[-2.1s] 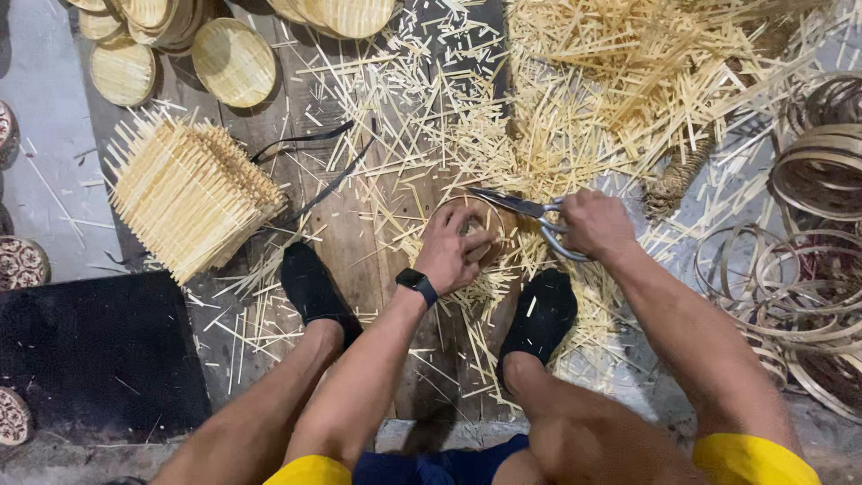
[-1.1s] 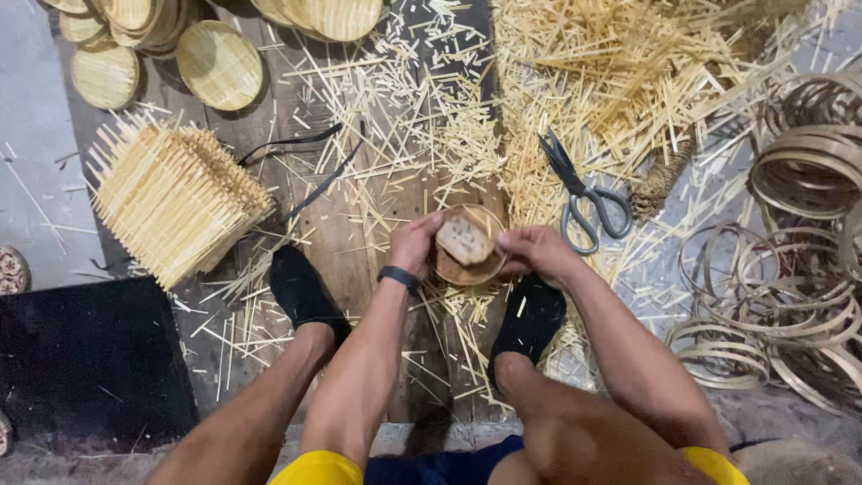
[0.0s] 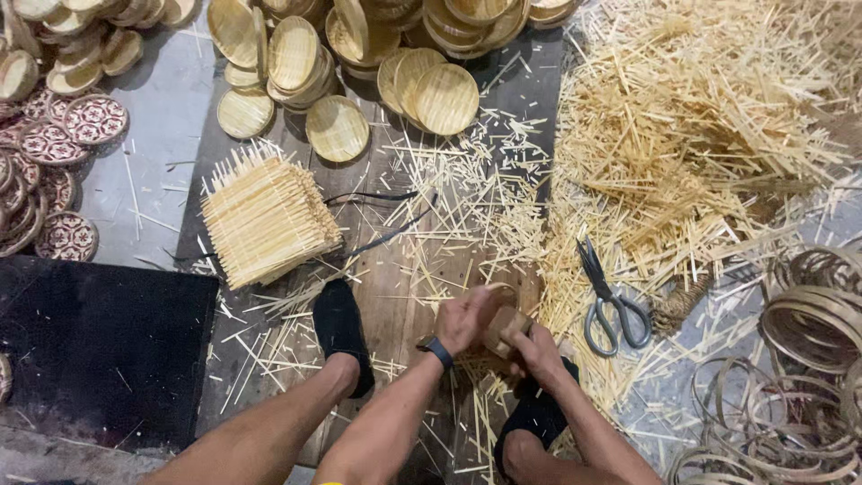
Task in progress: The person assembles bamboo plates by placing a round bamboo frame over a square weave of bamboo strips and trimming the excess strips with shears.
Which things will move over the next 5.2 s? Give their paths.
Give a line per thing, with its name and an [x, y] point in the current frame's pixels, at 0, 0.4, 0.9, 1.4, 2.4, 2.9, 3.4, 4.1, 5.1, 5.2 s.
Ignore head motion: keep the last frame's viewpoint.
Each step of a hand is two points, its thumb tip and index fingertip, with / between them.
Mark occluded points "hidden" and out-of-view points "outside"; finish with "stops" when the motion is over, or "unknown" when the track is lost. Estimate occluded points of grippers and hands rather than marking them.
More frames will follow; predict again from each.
round wooden mold with block handle: [504, 330] [528, 333] [527, 336] [500, 317] [484, 304] [484, 304] [484, 304] hidden hidden hidden
round woven bamboo plate: [490, 313] [484, 322] [425, 212] [353, 129] stops
woven bamboo sheet: [265, 220] [265, 220] [265, 220] [265, 220] [265, 220] [291, 211] [397, 221] [495, 300] [514, 318] [514, 318]
round bamboo frame ring: hidden hidden hidden hidden hidden hidden hidden hidden [809, 372] [827, 365]
left hand: [478, 291]/[481, 293] [436, 249]/[428, 246] [401, 224]/[404, 232] [483, 304]/[482, 308] [338, 247]/[328, 249] [277, 243]/[266, 243] [353, 228]/[341, 224] [459, 300]/[446, 280] [436, 273]/[426, 262] [454, 269]/[444, 256]
right hand: [508, 331]/[509, 335] [544, 338]/[528, 340] [548, 342]/[529, 336] [524, 325]/[505, 319] [520, 316]/[519, 310] [520, 318]/[516, 318] [543, 306]/[539, 305] [524, 313]/[528, 314] [792, 399]/[791, 397] [821, 394]/[814, 385]

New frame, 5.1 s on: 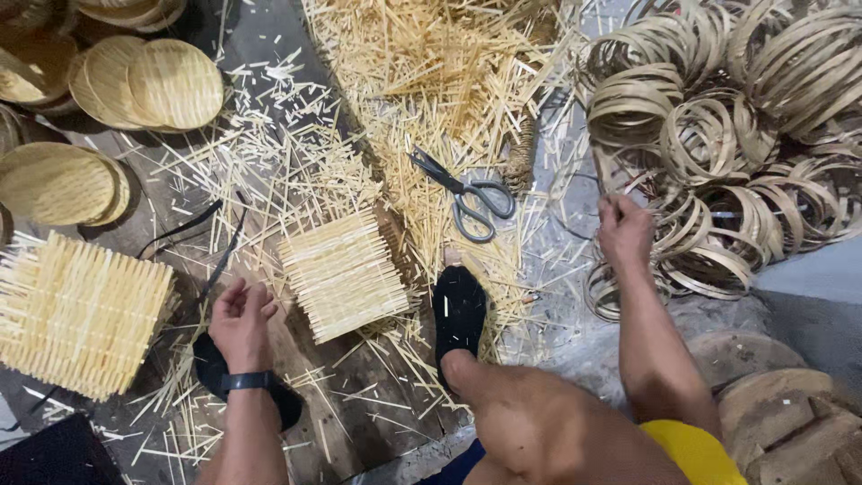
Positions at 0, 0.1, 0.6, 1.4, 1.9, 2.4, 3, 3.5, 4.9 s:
round bamboo frame ring: [606, 175] [610, 165] [499, 210] [396, 463] [366, 391] [332, 329] [325, 315] [354, 276] [352, 275]
round bamboo frame ring: hidden [579, 196] hidden hidden [565, 211] stops
left hand: [258, 286]/[243, 281] [266, 275]/[250, 266] [441, 242]/[434, 206] [227, 318]/[320, 359] [227, 283]/[299, 325] [256, 281]/[279, 298] [258, 273]/[269, 295] [313, 280]/[305, 273] [315, 282]/[309, 280]
right hand: [604, 205]/[604, 203] [616, 192]/[610, 187] [565, 210]/[545, 213] [326, 426]/[318, 413] [293, 375]/[291, 357] [355, 261]/[368, 294] [357, 269]/[361, 284] [382, 258]/[385, 243] [379, 255]/[383, 246]

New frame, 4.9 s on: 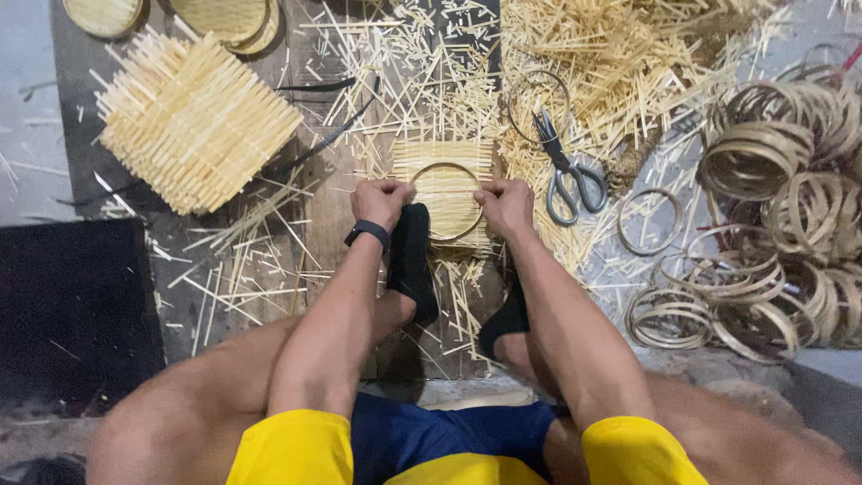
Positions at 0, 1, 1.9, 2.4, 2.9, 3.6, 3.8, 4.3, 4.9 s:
metal shears: [562, 163] [562, 163] [562, 163] [562, 163] [562, 163] [552, 169] [555, 182] [519, 192] [524, 188]
round wooden mold with block handle: hidden hidden hidden [481, 194] [437, 195] [467, 183] [465, 182] [464, 172] [472, 184]
woven bamboo sheet: [443, 193] [458, 189] [451, 200] [481, 177] [452, 183] [485, 165] [484, 161] [478, 153] [480, 169]
round bamboo frame ring: [444, 202] [453, 202] [449, 206] [443, 200] [438, 192] [466, 178] [466, 176] [466, 168] [468, 180]
left hand: [410, 194]/[404, 191] [448, 160]/[448, 156] [444, 161]/[435, 172] [450, 176]/[449, 170] [442, 208]/[413, 174] [472, 209]/[488, 167] [482, 209]/[464, 162] [487, 191]/[468, 161] [474, 205]/[474, 172]
right hand: [478, 194]/[483, 187] [444, 229]/[442, 247] [471, 181]/[477, 191] [689, 143]/[709, 147] [528, 170]/[539, 142] [556, 210]/[576, 187] [562, 222]/[569, 209] [522, 207]/[541, 194] [543, 199]/[555, 194]

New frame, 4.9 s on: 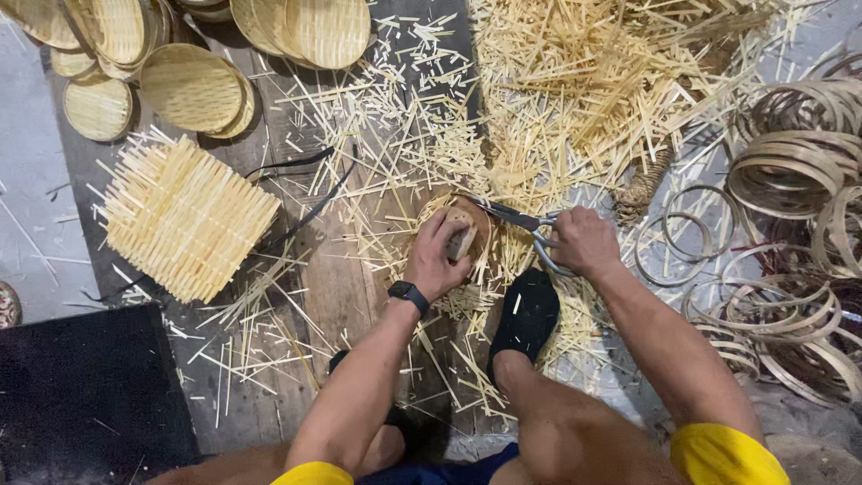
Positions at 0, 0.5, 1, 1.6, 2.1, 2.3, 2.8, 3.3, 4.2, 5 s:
metal shears: [528, 222] [535, 226] [527, 222] [515, 220] [513, 223] [514, 221] [510, 221] [520, 224] [638, 121] [550, 184]
round wooden mold with block handle: [461, 234] [453, 235] [450, 234] [461, 242] [456, 237] [458, 237] [461, 239] [460, 239] [459, 239] [470, 255]
woven bamboo sheet: [455, 232] [449, 227] [453, 230] [467, 239] [461, 238] [462, 235] [463, 235] [463, 235] [465, 237] [469, 247]
round bamboo frame ring: [455, 232] [449, 235] [450, 232] [462, 238] [456, 237] [457, 235] [458, 237] [459, 235] [465, 237] [469, 247]
bunch of bamboo trimmings: hidden hidden hidden hidden hidden hidden [535, 179] [535, 179] [603, 53] [595, 64]
left hand: [464, 257]/[461, 223] [476, 244]/[435, 219] [474, 243]/[432, 215] [457, 267]/[462, 214] [456, 254]/[446, 215] [455, 257]/[460, 216] [477, 257]/[470, 218] [467, 265]/[482, 231] [472, 253]/[430, 204] [455, 212]/[452, 207]
right hand: [548, 235]/[563, 227] [548, 238]/[573, 227] [543, 239]/[567, 227] [546, 229]/[553, 217] [551, 229]/[559, 224] [547, 240]/[564, 224] [543, 243]/[550, 219] [539, 244]/[556, 228] [630, 138]/[667, 148] [497, 231]/[498, 236]

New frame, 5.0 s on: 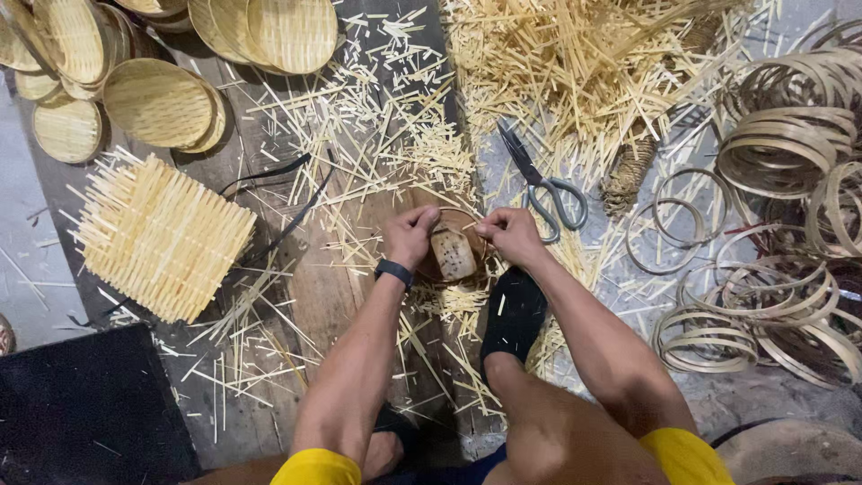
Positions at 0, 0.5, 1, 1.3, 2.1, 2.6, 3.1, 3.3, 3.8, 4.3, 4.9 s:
round wooden mold with block handle: [453, 253] [446, 235] [439, 239] [451, 252] [469, 251] [426, 251] [416, 243] [416, 243] hidden hidden hidden
woven bamboo sheet: [451, 245] [446, 238] [438, 241] [445, 233] [305, 43] [322, 1] stops
woven bamboo sheet: [166, 237] [166, 237] [166, 237] [166, 237] [166, 237] [166, 237] [160, 230] [130, 228] [424, 245] [424, 241] [456, 235]
round bamboo frame ring: [451, 245] [446, 238] [438, 241] [445, 233] [305, 43] [322, 1] stops
left hand: [435, 211]/[433, 206] [413, 251]/[420, 248] [409, 256]/[414, 253] [422, 233]/[422, 232] [293, 145]/[309, 150] [394, 244]/[382, 231] [208, 251]/[185, 231] [145, 241]/[124, 226] [420, 289]/[409, 274] [390, 247]/[378, 239] [364, 246]/[341, 234]
right hand: [478, 228]/[480, 232] [479, 248]/[479, 251] [470, 248]/[471, 259] [434, 265]/[459, 247] [473, 253]/[472, 241] [442, 250]/[444, 236] [449, 249]/[448, 257] [456, 244]/[455, 248] [450, 241]/[456, 234] [453, 237]/[463, 224] [689, 249]/[694, 243]

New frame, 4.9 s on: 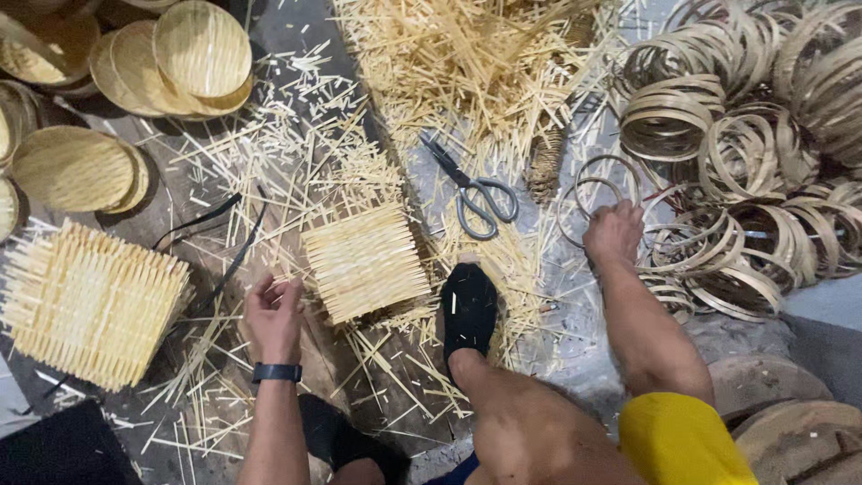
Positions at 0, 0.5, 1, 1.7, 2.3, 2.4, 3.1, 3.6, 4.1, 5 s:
round bamboo frame ring: [609, 186] [456, 191] hidden hidden [349, 226] [363, 220] [372, 224] [371, 227] [387, 231] [378, 227]
left hand: [295, 282]/[269, 276] [476, 261]/[478, 235] [330, 270]/[385, 277] [283, 232]/[315, 234] [293, 223]/[308, 242] [290, 220]/[301, 241] [301, 230]/[298, 258] [277, 226]/[295, 229] [335, 249]/[332, 242] [333, 247]/[325, 242]
right hand: [595, 221]/[598, 216] [474, 222]/[489, 224] [400, 332]/[393, 323] [374, 336]/[360, 301] [404, 194]/[379, 226] [403, 192]/[399, 232] [374, 214]/[396, 240] [387, 227]/[388, 230] [404, 225]/[409, 215] [399, 225]/[404, 216]

